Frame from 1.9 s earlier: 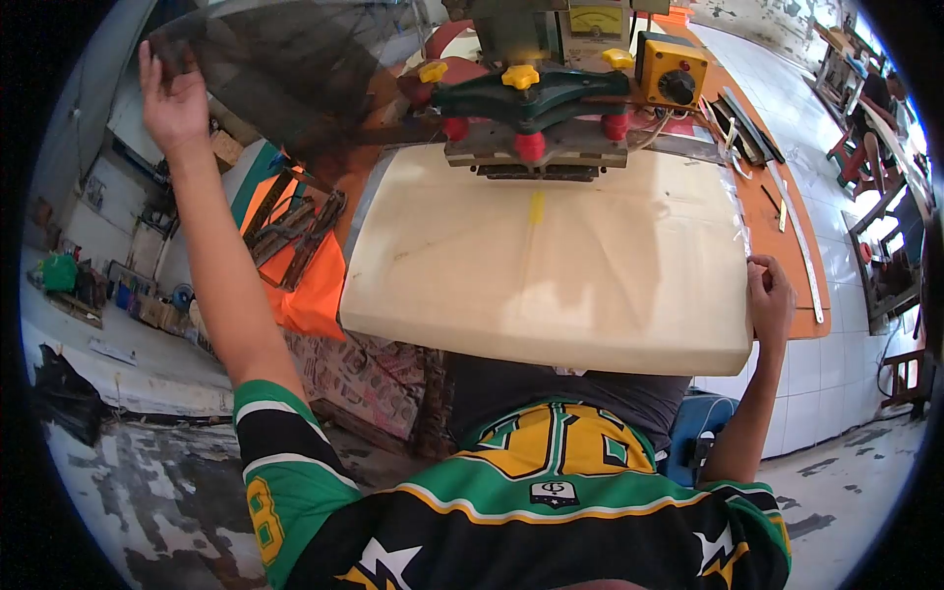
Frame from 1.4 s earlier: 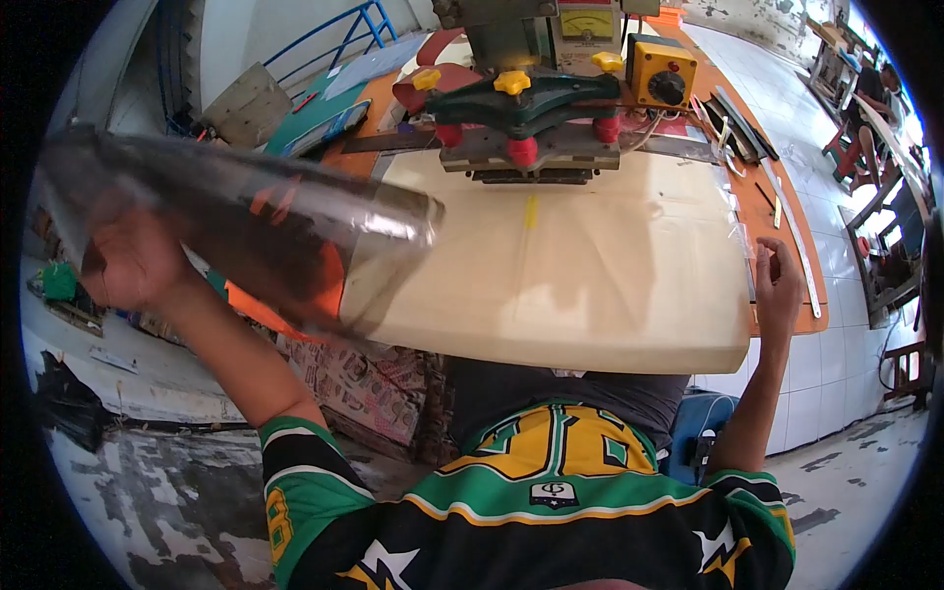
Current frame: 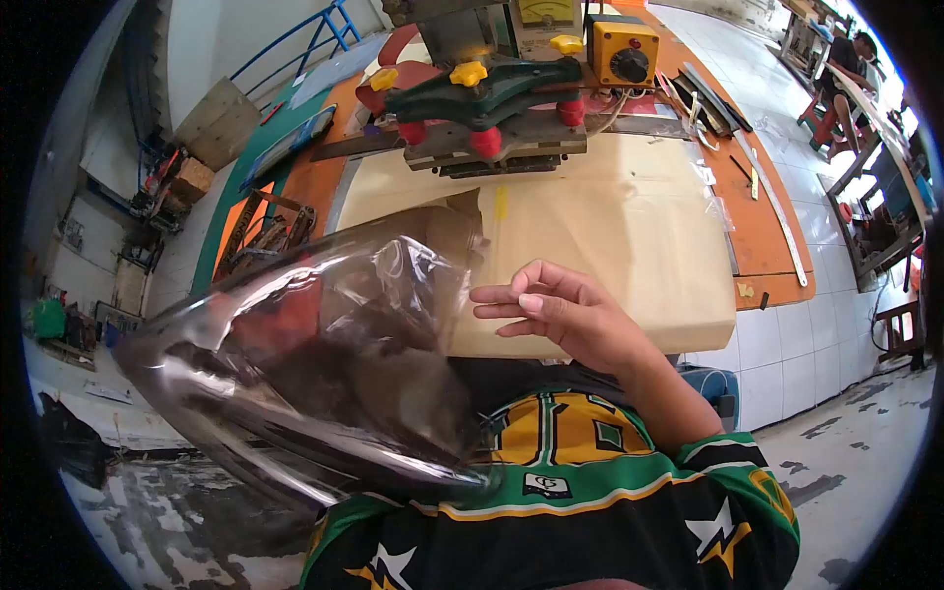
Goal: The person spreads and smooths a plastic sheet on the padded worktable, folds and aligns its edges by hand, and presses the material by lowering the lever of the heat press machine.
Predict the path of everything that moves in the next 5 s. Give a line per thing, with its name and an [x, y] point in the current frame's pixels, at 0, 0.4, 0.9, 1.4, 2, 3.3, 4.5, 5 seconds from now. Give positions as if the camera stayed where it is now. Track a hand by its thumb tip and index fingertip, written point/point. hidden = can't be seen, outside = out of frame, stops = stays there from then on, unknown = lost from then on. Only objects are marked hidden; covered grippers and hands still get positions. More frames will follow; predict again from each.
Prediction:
smoky translucent plastic sheet: [332, 354] [326, 351] [328, 356] [343, 356] [412, 380] [510, 428] [420, 382] [513, 287]
left hand: [172, 410]/[148, 370] [206, 439]/[181, 415] [217, 442]/[197, 428] [223, 441]/[208, 434] [273, 350]/[293, 297] [477, 453]/[534, 329] [236, 289]/[218, 269] [272, 206]/[254, 203]
right hand: [524, 301]/[512, 297] [479, 341]/[465, 318] [466, 338]/[443, 327] [460, 333]/[444, 326] [519, 302]/[494, 295] [521, 424]/[471, 406] [565, 377]/[555, 358] [683, 226]/[694, 217]

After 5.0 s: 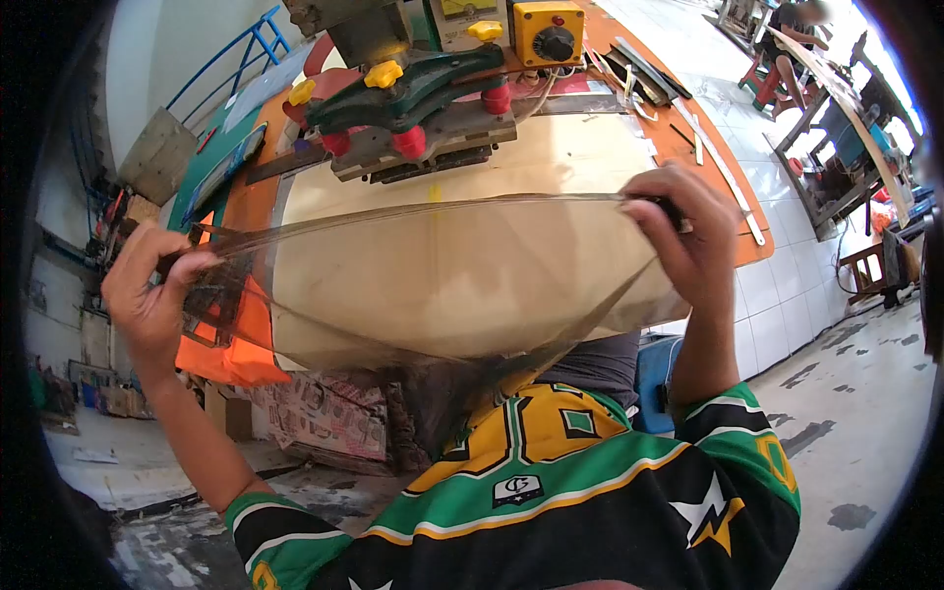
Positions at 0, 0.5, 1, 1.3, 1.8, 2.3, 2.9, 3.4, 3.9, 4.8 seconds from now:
smoky translucent plastic sheet: [443, 295] [463, 262] [496, 274] [493, 272] [482, 261] [476, 262] [460, 258] stops
left hand: [196, 246]/[181, 245] [304, 242]/[280, 243] [401, 259]/[391, 241] [419, 270]/[395, 228] [407, 230]/[380, 192] [405, 219]/[377, 185] [403, 207]/[372, 183] stops
right hand: [623, 203]/[634, 193] [631, 135]/[646, 143] [592, 175]/[604, 171] [568, 228]/[570, 193] unknown

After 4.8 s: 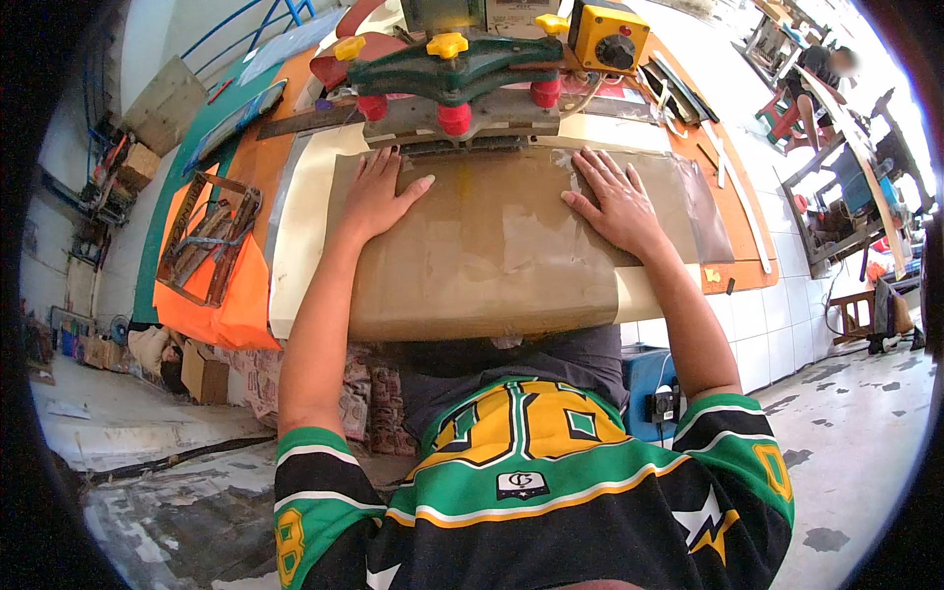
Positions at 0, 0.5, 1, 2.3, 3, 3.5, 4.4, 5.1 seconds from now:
left hand: [428, 184]/[391, 151] [427, 181]/[391, 151] [409, 210]/[389, 177] [408, 245]/[385, 207] [348, 405]/[574, 388] [260, 534]/outside [374, 263]/[350, 235] [372, 263]/[353, 238]

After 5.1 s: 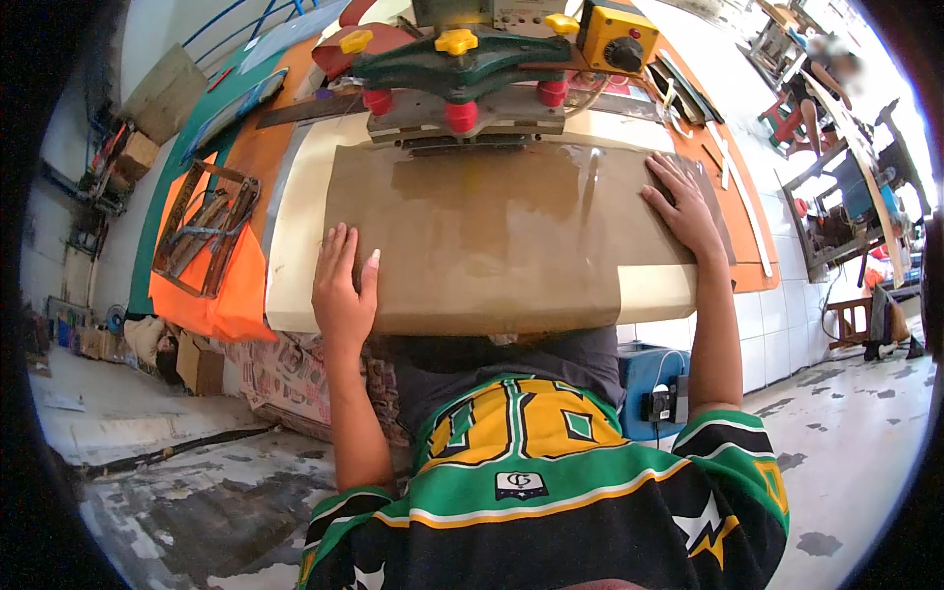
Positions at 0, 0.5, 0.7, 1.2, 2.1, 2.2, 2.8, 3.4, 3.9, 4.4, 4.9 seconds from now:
left hand: [372, 257]/[352, 231] [362, 258]/[357, 242] [358, 260]/[360, 248] [358, 260]/[360, 250] unknown
right hand: [644, 192]/[652, 160] [680, 178]/[683, 173] [688, 177]/[691, 179] stops

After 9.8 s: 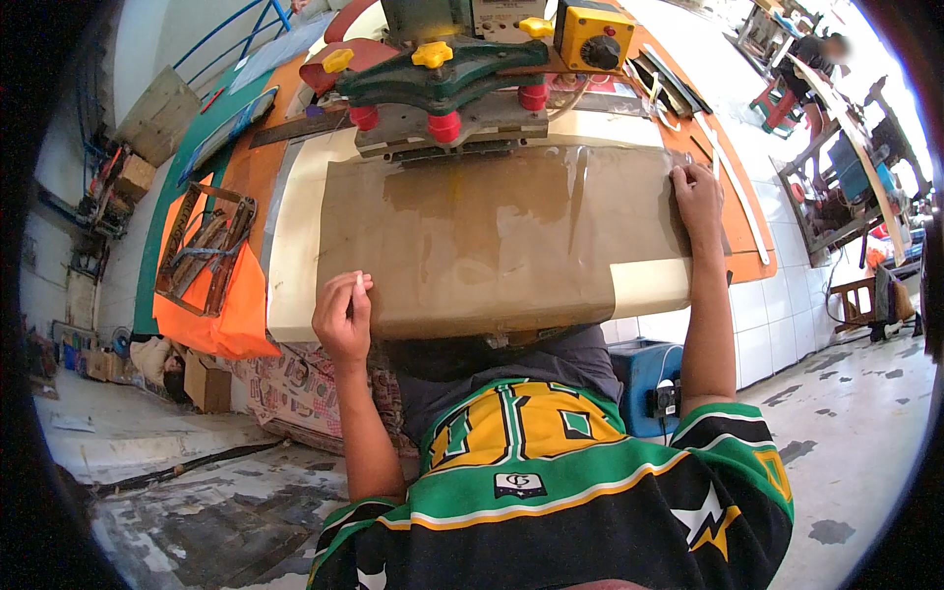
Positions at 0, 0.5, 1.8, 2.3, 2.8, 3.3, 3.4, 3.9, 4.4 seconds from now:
left hand: [359, 282]/[363, 281] [396, 242]/[382, 218] [408, 242]/[388, 208] stops
right hand: [678, 169]/[681, 174] [621, 186]/[626, 168] [574, 198]/[580, 165] [591, 152]/[596, 130] [565, 148]/[564, 141] [564, 167]/[561, 157] [564, 166]/[563, 155] [562, 151]/[565, 143] [564, 150]/[573, 147]

